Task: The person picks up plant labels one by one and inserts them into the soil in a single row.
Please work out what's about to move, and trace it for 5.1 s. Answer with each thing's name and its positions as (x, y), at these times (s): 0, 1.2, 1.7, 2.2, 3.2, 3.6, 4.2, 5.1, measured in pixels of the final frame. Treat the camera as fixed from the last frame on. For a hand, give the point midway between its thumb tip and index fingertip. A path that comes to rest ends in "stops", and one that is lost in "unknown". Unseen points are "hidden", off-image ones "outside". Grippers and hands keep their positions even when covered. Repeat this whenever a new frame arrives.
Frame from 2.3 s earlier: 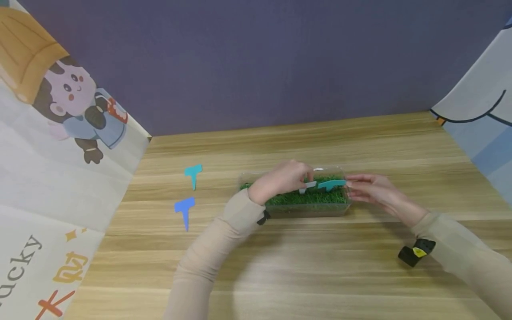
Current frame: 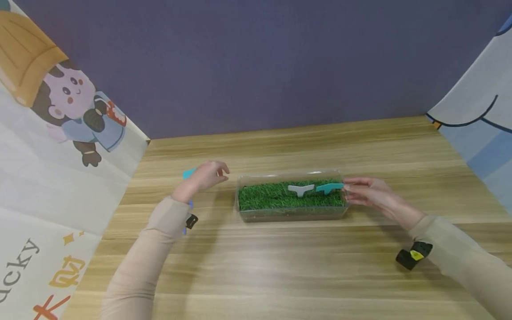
left hand: (229, 177) (208, 175) (200, 169) (196, 168) (196, 172) (195, 173) (189, 169) (190, 165)

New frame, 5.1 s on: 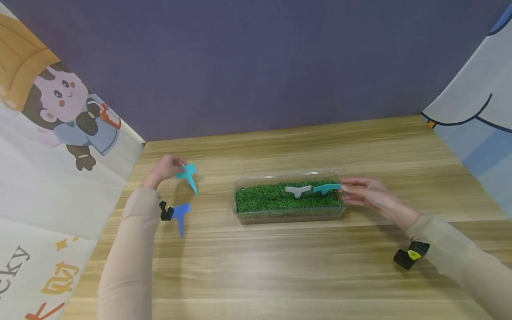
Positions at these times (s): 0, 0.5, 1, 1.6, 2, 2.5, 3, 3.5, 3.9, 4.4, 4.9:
teal T-shaped plant label: (188, 174) (195, 169) (200, 166) (207, 164) (212, 163) (222, 164) (240, 166) (256, 171) (264, 176) (269, 182) hidden
left hand: (186, 167) (193, 163) (197, 160) (204, 157) (210, 157) (221, 159) (239, 162) (257, 166) (266, 171) (271, 177) unknown

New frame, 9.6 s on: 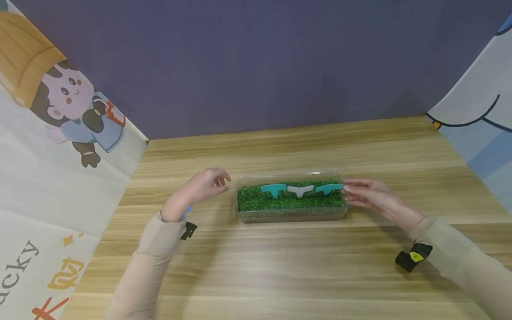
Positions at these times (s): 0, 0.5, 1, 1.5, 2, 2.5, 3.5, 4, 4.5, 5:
left hand: (231, 186) (214, 189) (203, 192) (194, 196) (189, 201) (185, 205) (186, 209) (186, 209) (185, 211) (186, 204)

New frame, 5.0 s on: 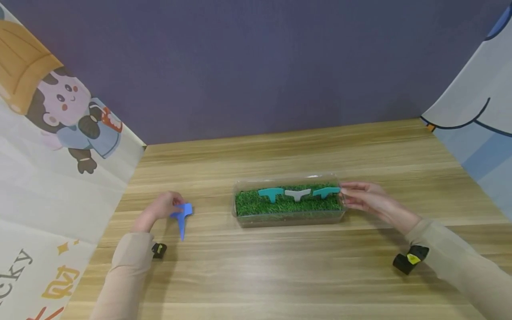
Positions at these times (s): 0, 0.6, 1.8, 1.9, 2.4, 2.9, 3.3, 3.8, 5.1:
blue T-shaped plant label: (182, 216) (187, 210) (206, 193) (207, 191) (215, 185) (223, 182) (234, 183) (241, 186) (246, 194)
left hand: (184, 210) (188, 202) (208, 188) (209, 187) (216, 181) (224, 178) (235, 179) (243, 183) (249, 193)

